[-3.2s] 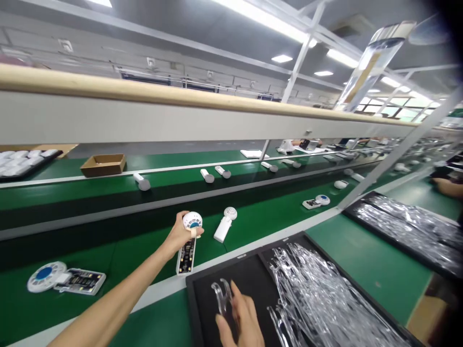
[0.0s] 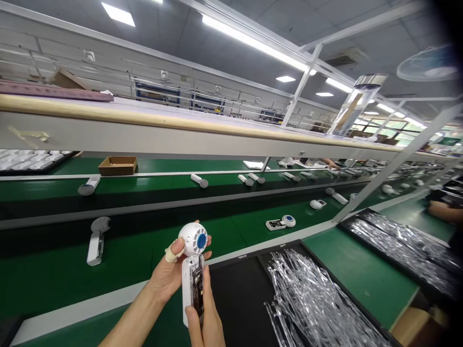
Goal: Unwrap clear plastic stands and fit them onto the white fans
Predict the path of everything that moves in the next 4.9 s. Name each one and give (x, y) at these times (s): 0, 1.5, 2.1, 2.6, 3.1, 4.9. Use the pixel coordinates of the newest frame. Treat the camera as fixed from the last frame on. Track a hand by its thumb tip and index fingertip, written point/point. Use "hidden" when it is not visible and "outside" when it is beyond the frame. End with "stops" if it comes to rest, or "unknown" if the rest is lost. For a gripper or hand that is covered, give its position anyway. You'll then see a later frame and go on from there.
white handheld fan: (193, 270) (176, 234) (171, 237) stops
white handheld fan: (281, 223) (281, 223) (281, 223) (274, 235) (295, 236) (117, 260)
clear plastic stand: hidden outside hidden hidden (264, 297) hidden
left hand: (186, 239)/(200, 227) (182, 233)/(169, 223) (228, 228)/(223, 219) (264, 241)/(259, 233) (258, 224)/(244, 215) (176, 254)/(169, 241)
right hand: (199, 303)/(210, 271) outside unknown

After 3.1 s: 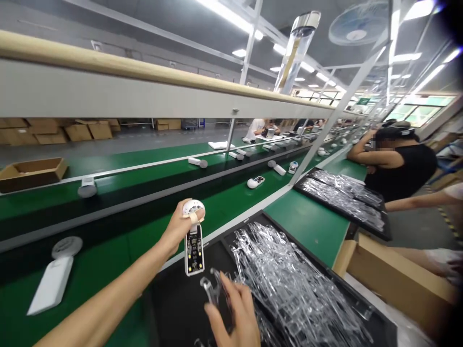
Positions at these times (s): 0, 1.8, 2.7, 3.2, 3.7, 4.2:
white handheld fan: (193, 236) outside outside outside hidden hidden
white handheld fan: (255, 181) (255, 181) (255, 181) (255, 181) (255, 181) (204, 199)
clear plastic stand: hidden outside outside (226, 303) (200, 272) (197, 203)
left hand: (205, 209)/(194, 201) (106, 275)/(100, 259) outside (197, 308)/(205, 298) (155, 322)/(163, 309) (137, 254)/(139, 250)
right hand: (208, 299)/(216, 271) outside outside (236, 346)/(223, 313) (199, 268)/(203, 268) (196, 205)/(200, 199)

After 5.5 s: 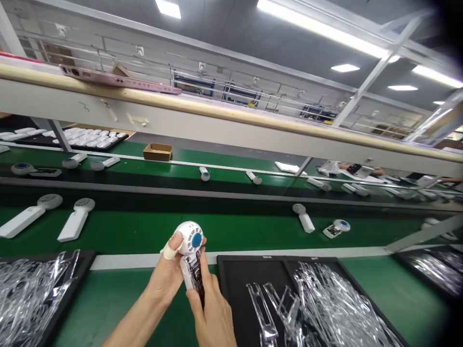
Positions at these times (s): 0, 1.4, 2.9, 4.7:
white handheld fan: (191, 256) hidden (149, 213) hidden
white handheld fan: (304, 218) (304, 218) (213, 250) (201, 216)
clear plastic stand: (195, 274) hidden (150, 221) hidden
clear plastic stand: (260, 310) hidden (242, 254) (198, 224)

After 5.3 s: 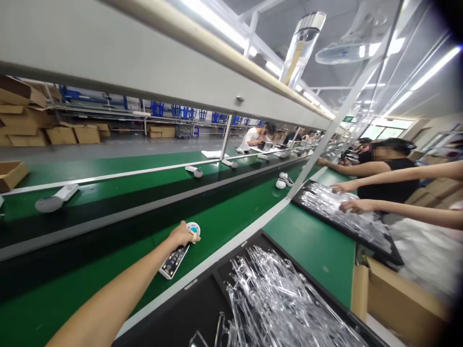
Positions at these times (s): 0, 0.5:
white handheld fan: (180, 250) (139, 328)
left hand: (202, 239)/(192, 229) (143, 279)/(148, 260)

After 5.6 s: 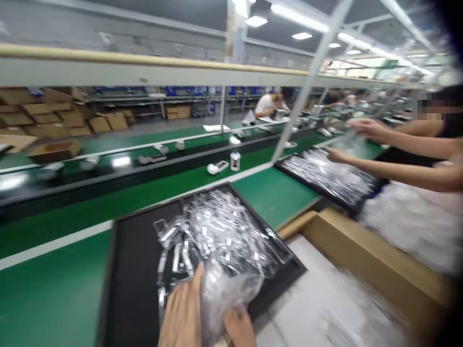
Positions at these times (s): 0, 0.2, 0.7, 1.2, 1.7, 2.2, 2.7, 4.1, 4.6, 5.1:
bundle of clear plastic stands: (224, 294) (80, 261) (24, 289) outside (36, 290) outside outside outside outside outside
clear plastic wrap: (228, 287) (95, 253) (44, 273) (69, 233) outside outside outside outside outside outside
left hand: (204, 315)/(195, 266) (85, 278)/(68, 245) (46, 253)/(57, 249) outside outside outside outside outside outside outside
right hand: (223, 310)/(217, 287) (88, 256)/(102, 245) (65, 256)/(63, 259) (74, 219)/(75, 216) (66, 261)/(77, 251) (38, 257)/(33, 260) outside outside outside outside

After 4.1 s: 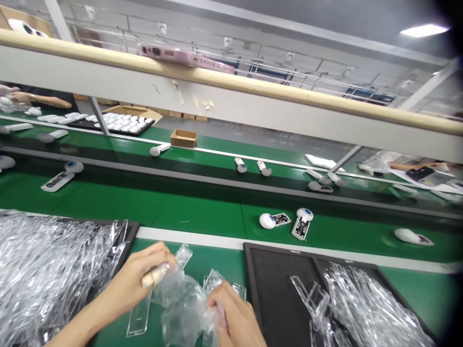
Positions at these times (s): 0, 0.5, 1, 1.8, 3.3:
bundle of clear plastic stands: (203, 308) (193, 316) (221, 296) stops
clear plastic wrap: (182, 304) (175, 319) (177, 312) hidden (170, 335)
left hand: (167, 273)/(168, 287) (163, 288)/(163, 292) (184, 312)/(183, 310) unknown
right hand: (217, 310)/(208, 314) (206, 313)/(199, 305) (188, 280)/(181, 263) (223, 282)/(219, 273) (190, 286)/(184, 293)

